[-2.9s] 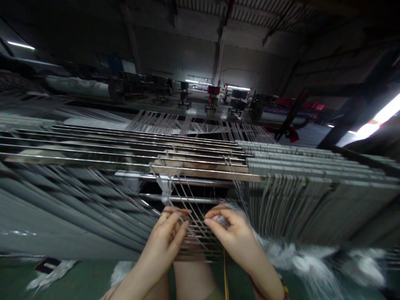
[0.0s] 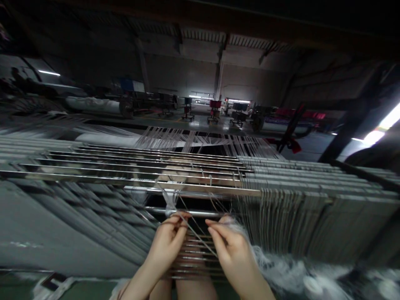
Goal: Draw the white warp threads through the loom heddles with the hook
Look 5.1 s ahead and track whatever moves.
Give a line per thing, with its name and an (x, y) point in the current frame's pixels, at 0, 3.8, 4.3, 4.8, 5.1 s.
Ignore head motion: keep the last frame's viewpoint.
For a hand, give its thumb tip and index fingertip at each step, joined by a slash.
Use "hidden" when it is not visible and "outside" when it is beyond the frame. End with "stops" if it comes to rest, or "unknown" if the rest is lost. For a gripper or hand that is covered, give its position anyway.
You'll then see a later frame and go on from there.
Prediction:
yellow wooden stick: hidden (229, 294) (204, 276) (182, 261) (162, 255)
bunch of white warp threads: (238, 228) (300, 285) (284, 286) (263, 288) (233, 255)
left hand: (190, 220)/(194, 217) outside unknown

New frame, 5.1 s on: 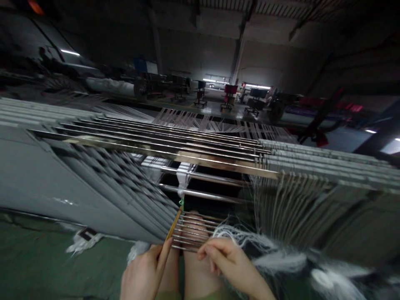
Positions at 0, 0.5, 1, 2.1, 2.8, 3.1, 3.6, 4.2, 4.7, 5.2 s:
yellow wooden stick: (173, 227) (206, 238) (217, 240) (233, 247) stops
bunch of white warp threads: (241, 238) (257, 227) (243, 224) (247, 201) (246, 199) (245, 200) (241, 198) (243, 197) (234, 198) (232, 201)
left hand: (172, 243)/(170, 257) (193, 241)/(192, 250) (171, 228)/(158, 210) (190, 201)/(190, 192) (196, 203)/(200, 196) (200, 199)/(203, 195) (199, 202)/(203, 201) (192, 205)/(194, 197) (201, 209)/(205, 208) (205, 222)/(209, 226)
right hand: (204, 245)/(196, 257) (234, 229)/(227, 228) (223, 226)/(218, 224) (224, 195)/(218, 195) (222, 195)/(216, 196) (220, 196)/(214, 196) (218, 194)/(215, 195) (221, 198)/(217, 196) (214, 204)/(210, 203) (211, 208)/(206, 208)

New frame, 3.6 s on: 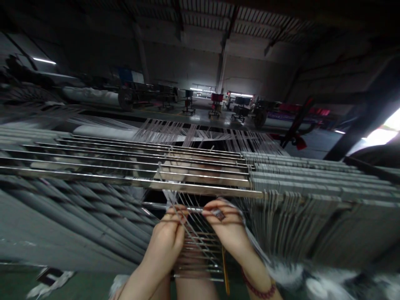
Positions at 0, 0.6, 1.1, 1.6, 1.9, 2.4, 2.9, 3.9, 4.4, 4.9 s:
bunch of white warp threads: (231, 210) (232, 209) (224, 211) (222, 215) (235, 257) (235, 214) (223, 205) (233, 214) (235, 219) (237, 225)
left hand: (188, 219)/(193, 216) (181, 223)/(183, 213) (190, 227)/(195, 225) (195, 243)/(199, 245) (199, 261)/(186, 233) (198, 242)/(197, 223) (183, 217)/(184, 207) (187, 206)/(186, 205) unknown
right hand: (207, 209)/(204, 209) (211, 213)/(207, 211) (204, 220)/(199, 219) (201, 224)/(195, 226) (229, 224)/(226, 220) (215, 213)/(206, 209) (206, 208)/(199, 204) (210, 220)/(204, 214) unknown

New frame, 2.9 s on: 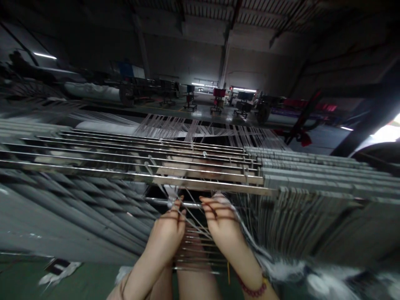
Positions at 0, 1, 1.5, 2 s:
bunch of white warp threads: (225, 202) (234, 210) (237, 216) (239, 222)
left hand: (184, 213)/(185, 203) (189, 202)/(187, 201) unknown
right hand: (207, 205)/(200, 200) (211, 216)/(205, 211) unknown

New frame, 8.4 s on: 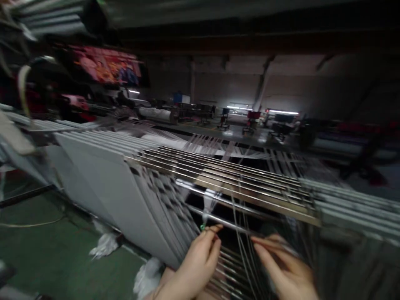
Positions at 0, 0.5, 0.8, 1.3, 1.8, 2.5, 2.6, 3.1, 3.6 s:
bunch of white warp threads: hidden (284, 255) (285, 258) (284, 258) (285, 260) (270, 251) (264, 258) (269, 267) (261, 263)
left hand: (218, 240)/(225, 228) (223, 235)/(226, 223) (212, 228)/(212, 218) (210, 228)/(211, 220) (218, 235)/(223, 224) (239, 262)/(247, 264) (236, 258)/(241, 258) (227, 241)/(230, 241) (235, 244)/(237, 245)

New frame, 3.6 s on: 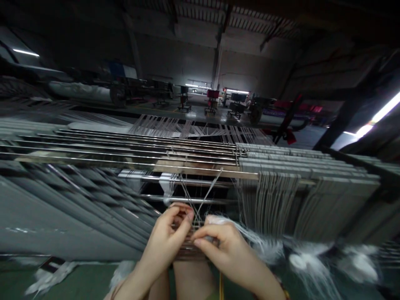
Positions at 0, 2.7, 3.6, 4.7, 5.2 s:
bunch of white warp threads: (219, 221) (272, 244) (230, 211) (218, 219) (237, 221)
left hand: (193, 214)/(195, 215) (203, 261)/(201, 270) (187, 220)/(192, 220) (183, 228)/(185, 232) (189, 210)/(194, 202)

